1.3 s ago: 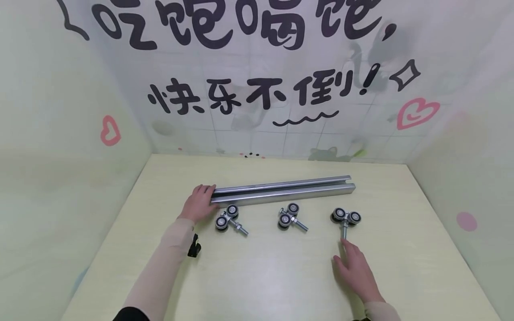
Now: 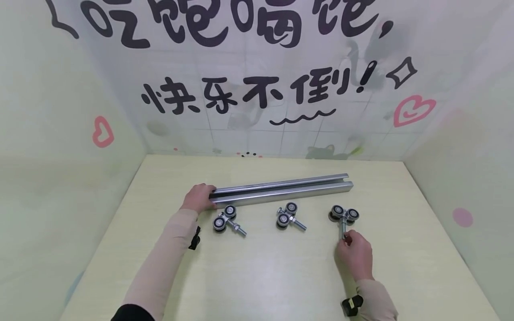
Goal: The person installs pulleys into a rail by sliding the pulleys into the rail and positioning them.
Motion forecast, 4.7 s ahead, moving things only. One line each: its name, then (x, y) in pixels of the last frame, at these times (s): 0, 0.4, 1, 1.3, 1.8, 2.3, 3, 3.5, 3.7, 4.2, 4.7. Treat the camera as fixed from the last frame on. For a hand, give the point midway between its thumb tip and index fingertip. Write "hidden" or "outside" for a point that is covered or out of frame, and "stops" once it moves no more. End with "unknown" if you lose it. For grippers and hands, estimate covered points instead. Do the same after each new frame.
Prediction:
metal pulley with black wheels and bolt: (344, 218) (344, 216) (338, 221) (338, 221) (339, 220) (340, 220) (357, 206) (363, 201) (366, 196) (365, 184) (361, 181)
right hand: (335, 239) (343, 228) (341, 211) (339, 210) (339, 211) (341, 208) (360, 195) (364, 190) (366, 186) (366, 174) (361, 172)

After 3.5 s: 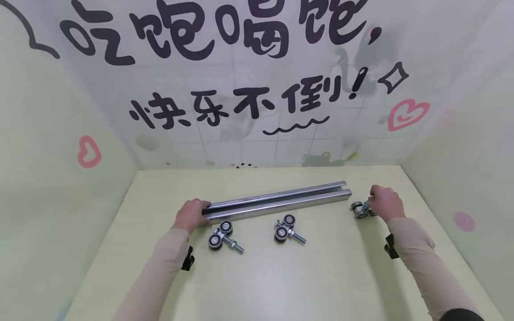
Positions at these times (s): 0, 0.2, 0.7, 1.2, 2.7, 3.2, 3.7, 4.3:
metal pulley with black wheels and bolt: (363, 210) (365, 204) (364, 191) (360, 189) (350, 186) (350, 188) (346, 187) (339, 188)
right hand: (363, 198) (365, 193) (364, 181) (358, 179) (346, 179) (346, 181) (341, 181) (335, 182)

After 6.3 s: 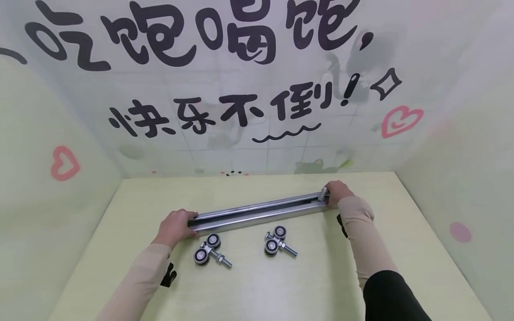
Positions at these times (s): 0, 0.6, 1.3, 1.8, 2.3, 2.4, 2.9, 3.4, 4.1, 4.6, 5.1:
left hand: (191, 225) (191, 226) (252, 196) (308, 184) (315, 190) (316, 191) (318, 189) (318, 190) (307, 190) (304, 191) (300, 193)

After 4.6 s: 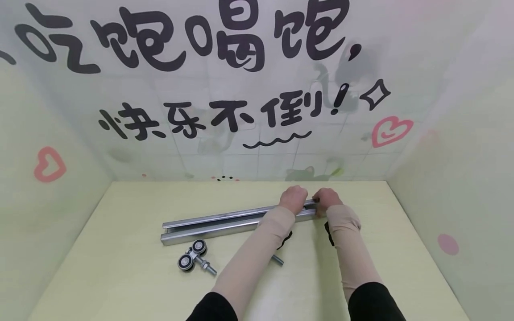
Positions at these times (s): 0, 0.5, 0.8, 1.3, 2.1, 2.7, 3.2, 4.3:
left hand: (294, 199) (289, 200) (284, 201) (275, 204) (264, 207) (253, 209) (245, 210) (227, 215)

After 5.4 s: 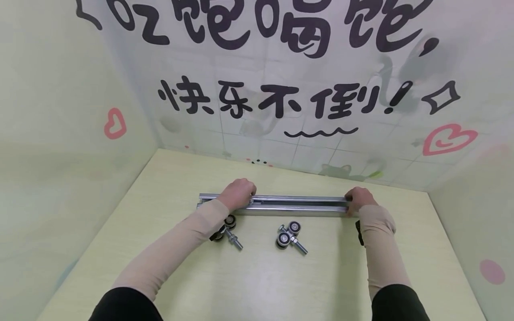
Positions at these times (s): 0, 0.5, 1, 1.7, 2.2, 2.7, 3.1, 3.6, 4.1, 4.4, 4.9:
metal pulley with black wheels and bolt: (251, 200) (244, 199) (237, 198) (222, 199) (213, 199) stops
left hand: (244, 196) (237, 196) (231, 195) (214, 197) (205, 197) (206, 195) (202, 201) (203, 205) stops

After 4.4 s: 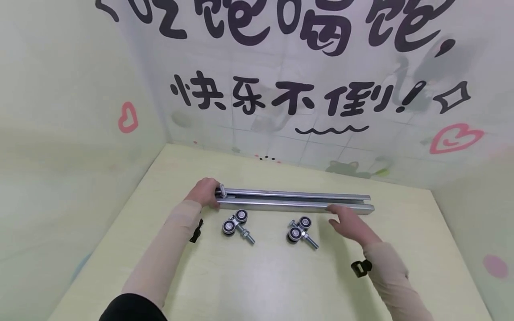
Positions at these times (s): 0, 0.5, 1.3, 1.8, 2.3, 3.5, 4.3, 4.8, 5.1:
metal pulley with black wheels and bolt: (301, 231) (301, 232) (300, 231) (295, 236) (295, 238) (296, 237) (296, 237) (301, 237) (312, 233)
right hand: (321, 214) (306, 244) (303, 244) (298, 229) (295, 226) (296, 226) (295, 227) (300, 226) (313, 223)

